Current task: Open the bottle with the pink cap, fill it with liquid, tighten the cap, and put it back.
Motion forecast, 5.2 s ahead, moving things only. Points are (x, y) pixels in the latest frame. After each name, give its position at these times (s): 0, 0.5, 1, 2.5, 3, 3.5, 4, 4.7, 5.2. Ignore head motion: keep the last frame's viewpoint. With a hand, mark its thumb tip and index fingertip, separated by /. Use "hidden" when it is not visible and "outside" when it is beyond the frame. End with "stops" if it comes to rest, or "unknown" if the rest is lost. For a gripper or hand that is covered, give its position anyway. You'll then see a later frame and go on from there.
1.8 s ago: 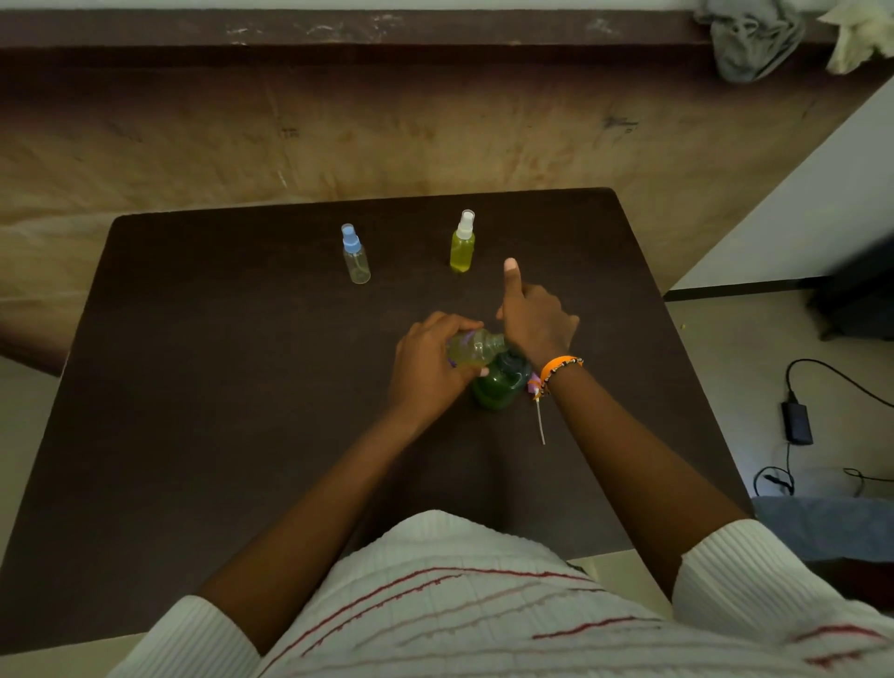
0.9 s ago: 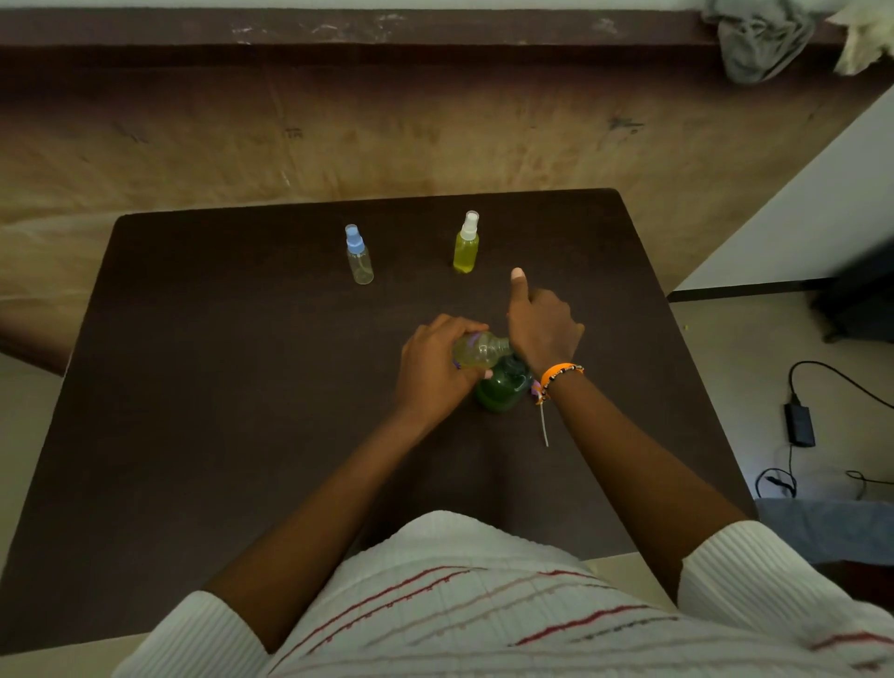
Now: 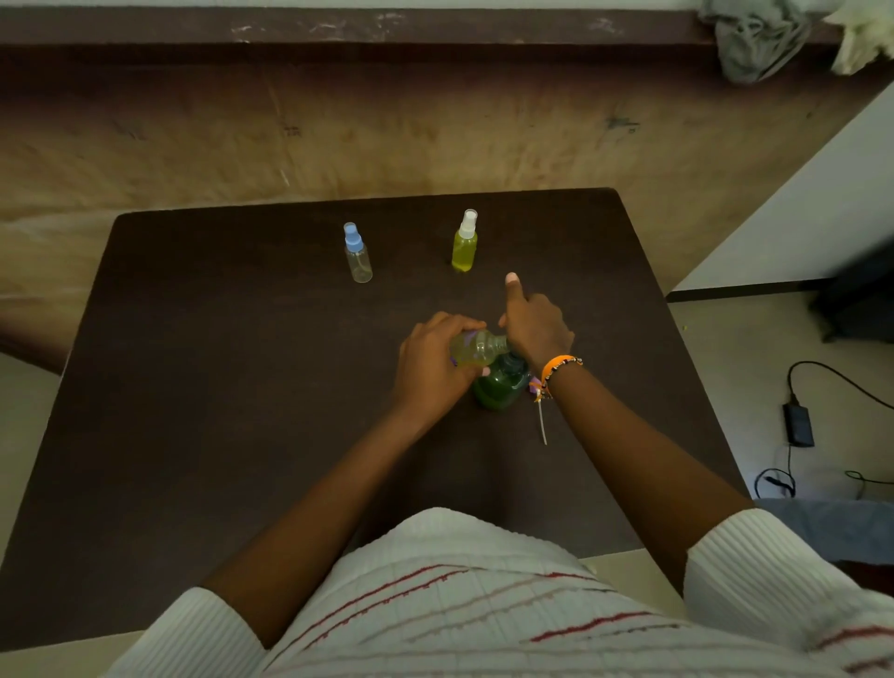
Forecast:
right hand: (513, 272)/(503, 317) (509, 270)/(509, 311) (512, 270)/(518, 311) (511, 269)/(514, 310) (510, 268)/(517, 306) (504, 270)/(508, 312) (503, 269)/(516, 303) (503, 268)/(512, 311) (503, 268)/(516, 302)

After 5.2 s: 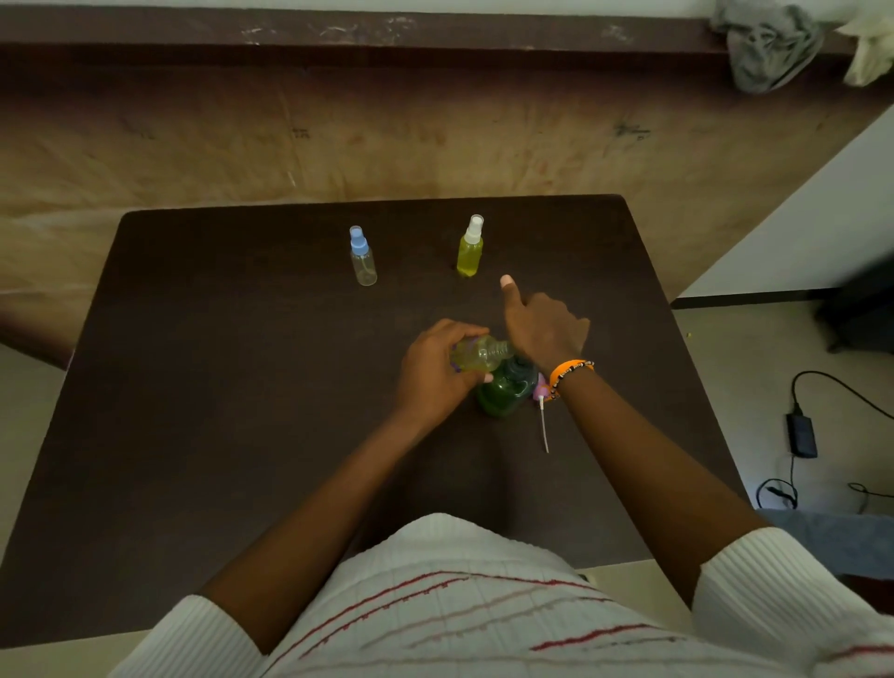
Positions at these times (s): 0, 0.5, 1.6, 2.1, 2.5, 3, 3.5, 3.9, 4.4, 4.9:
right hand: (509, 275)/(521, 309) (511, 278)/(513, 320) (514, 280)/(515, 323) (524, 276)/(511, 323) (517, 281)/(512, 323) (516, 283)/(514, 322) (516, 281)/(520, 320) (516, 274)/(510, 320) (512, 279)/(505, 326) (513, 281)/(507, 326)

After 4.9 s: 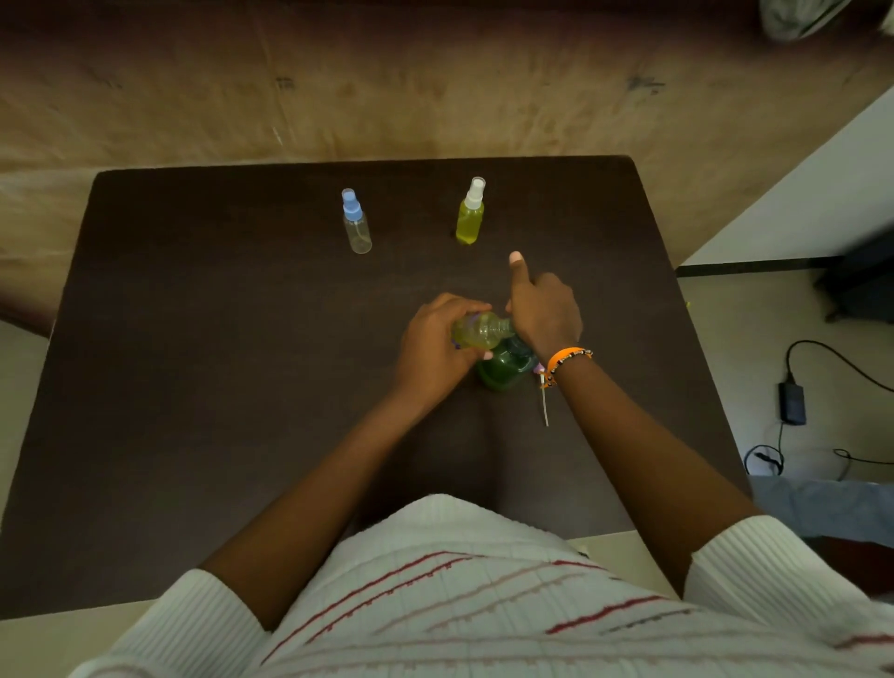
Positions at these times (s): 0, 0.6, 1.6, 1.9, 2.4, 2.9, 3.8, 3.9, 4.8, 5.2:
right hand: (517, 251)/(509, 299) (521, 252)/(517, 296) (525, 246)/(513, 298) (526, 249)/(525, 296) (528, 253)/(525, 296) (521, 261)/(514, 302) (519, 256)/(523, 293) (526, 249)/(508, 300) (503, 277)/(496, 310) (504, 256)/(489, 296)

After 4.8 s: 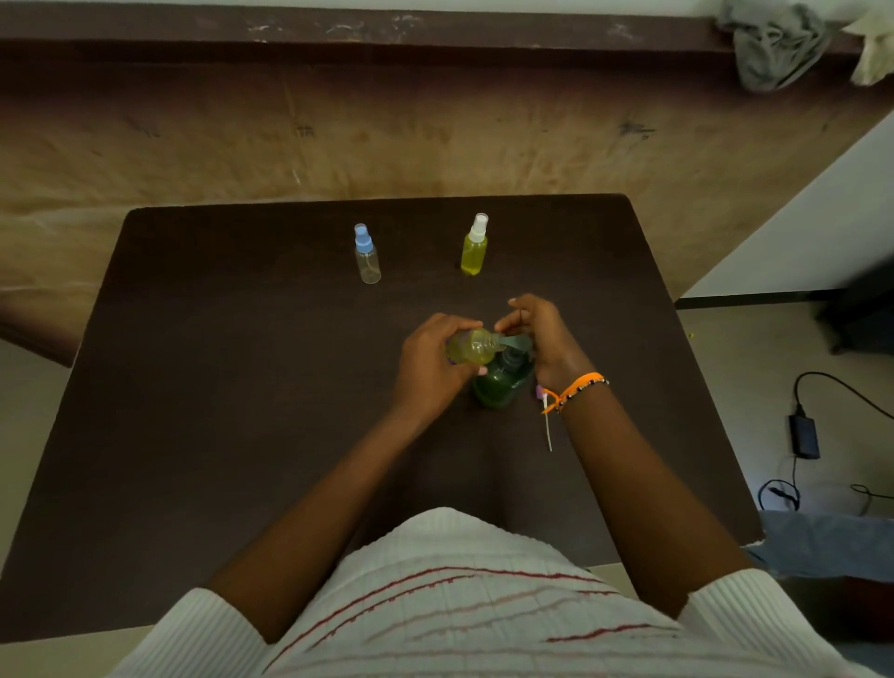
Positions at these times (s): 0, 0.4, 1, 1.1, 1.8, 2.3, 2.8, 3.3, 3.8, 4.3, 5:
right hand: (505, 303)/(498, 334) (506, 284)/(492, 322) (510, 281)/(494, 320) (507, 281)/(494, 320) (500, 297)/(490, 324) (493, 299)/(510, 317) (486, 289)/(500, 316) (473, 281)/(484, 314) (469, 284)/(476, 318) (483, 276)/(488, 325) (488, 284)/(492, 329)

